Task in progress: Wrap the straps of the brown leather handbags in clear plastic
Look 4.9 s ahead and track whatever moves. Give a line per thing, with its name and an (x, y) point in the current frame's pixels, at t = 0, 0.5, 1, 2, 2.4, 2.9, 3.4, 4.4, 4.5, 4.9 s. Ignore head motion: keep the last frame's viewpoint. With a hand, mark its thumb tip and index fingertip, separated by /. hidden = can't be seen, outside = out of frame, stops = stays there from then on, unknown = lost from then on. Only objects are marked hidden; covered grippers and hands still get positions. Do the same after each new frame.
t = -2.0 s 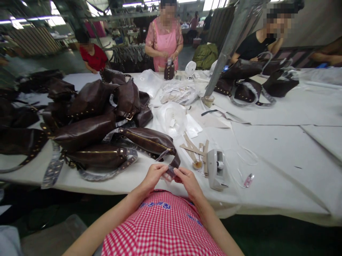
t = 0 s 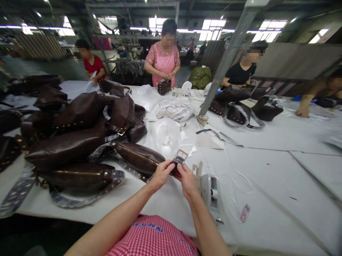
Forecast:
brown leather handbag with plastic-sleeved studded strap: (142, 158) (142, 153) (142, 152) (140, 154) (140, 153) (135, 153) (133, 154) (138, 159) (139, 157) (139, 155)
left hand: (175, 165)/(178, 166) (182, 159)/(183, 163) (181, 155)/(181, 161) (183, 160)/(186, 162) (181, 159)/(182, 161) (182, 159)/(182, 163) (181, 160)/(181, 162) (177, 162)/(173, 162) (176, 161)/(172, 161) (174, 158)/(171, 158)
right hand: (178, 164)/(174, 163) (182, 160)/(179, 160) (184, 160)/(182, 167) (186, 160)/(185, 162) (189, 161)/(188, 165) (184, 160)/(184, 158) (178, 162)/(179, 159) (179, 164)/(180, 158) (178, 163)/(179, 157) (176, 158)/(177, 154)

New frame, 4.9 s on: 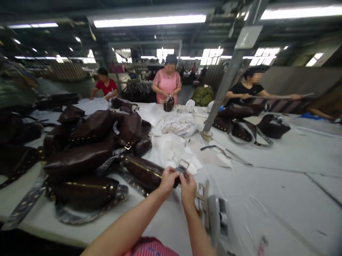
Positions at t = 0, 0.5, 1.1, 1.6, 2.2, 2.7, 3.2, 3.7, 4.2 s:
brown leather handbag with plastic-sleeved studded strap: (145, 172) (146, 173) (146, 174) (146, 173) (145, 171) (145, 174) (146, 181) stops
left hand: (179, 177)/(176, 176) (181, 175)/(177, 175) (180, 177)/(176, 175) (179, 178)/(179, 174) (182, 179)/(180, 179) (168, 187)/(169, 194) (158, 219)/(161, 217) (154, 231)/(156, 228) (158, 219)/(157, 223)
right hand: (181, 177)/(183, 173) (185, 178)/(182, 177) (183, 178)/(182, 179) (183, 182)/(182, 183) (191, 186)/(189, 188) (174, 199)/(168, 192) (175, 219)/(169, 216) (167, 204)/(168, 206) (164, 208)/(165, 208)

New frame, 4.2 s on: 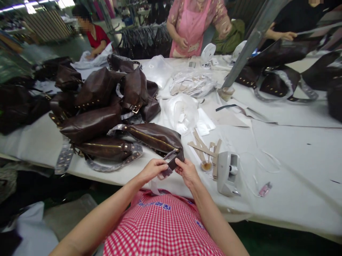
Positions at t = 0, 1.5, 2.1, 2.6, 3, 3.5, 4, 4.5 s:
left hand: (170, 167)/(170, 169) (172, 164)/(169, 169) (171, 165)/(170, 167) (174, 165)/(172, 167) (170, 164)/(168, 167) (168, 166)/(167, 169) (165, 175)/(162, 174) (161, 184)/(158, 184)
right hand: (175, 159)/(176, 159) (174, 159)/(174, 162) (173, 157)/(171, 160) (171, 157)/(170, 161) (174, 166)/(174, 169) (168, 172)/(170, 172) (168, 170)/(169, 172) (167, 166)/(168, 169)

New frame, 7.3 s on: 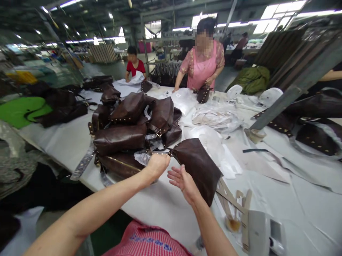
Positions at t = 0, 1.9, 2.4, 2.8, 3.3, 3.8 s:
brown leather handbag with plastic-sleeved studded strap: (199, 168) (212, 169) (210, 177) (208, 174) (205, 172) (204, 170)
left hand: (166, 161)/(166, 162) (179, 178)/(176, 173) (178, 173)/(177, 172) (180, 175)/(178, 162) (182, 179)/(183, 161) (184, 180)/(185, 163)
right hand: (182, 164)/(171, 170) outside unknown

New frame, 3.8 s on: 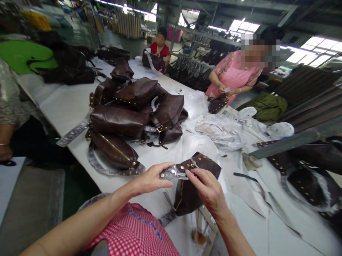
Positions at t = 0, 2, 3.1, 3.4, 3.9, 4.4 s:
brown leather handbag with plastic-sleeved studded strap: (196, 183) (207, 193) (199, 186) (197, 185) (193, 184) (192, 183)
pink thread snips: (188, 174) hidden outside stops
left hand: (171, 186)/(177, 168) (179, 177)/(174, 177) (177, 179)/(170, 183) (174, 177)/(168, 181) (170, 174)/(164, 176) (166, 173)/(161, 176)

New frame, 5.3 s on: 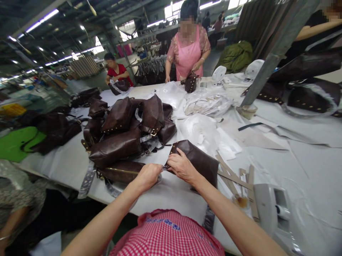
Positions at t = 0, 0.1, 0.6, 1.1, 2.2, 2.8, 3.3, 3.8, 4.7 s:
brown leather handbag with plastic-sleeved studded strap: (198, 162) (198, 163) (199, 162) (198, 162) (201, 154) (194, 143) (188, 145) (184, 152) (185, 165)
left hand: (161, 172)/(161, 176) (162, 171)/(162, 176) (167, 173)/(168, 153) (159, 187)/(161, 193) (179, 142)/(183, 144) (169, 128)/(171, 126) unknown
right hand: (166, 169)/(169, 167) (166, 169)/(169, 167) (165, 172)/(164, 163) (168, 168)/(167, 168) (174, 167)/(169, 170) (242, 243)/(237, 242) outside outside (219, 241)/(227, 246)

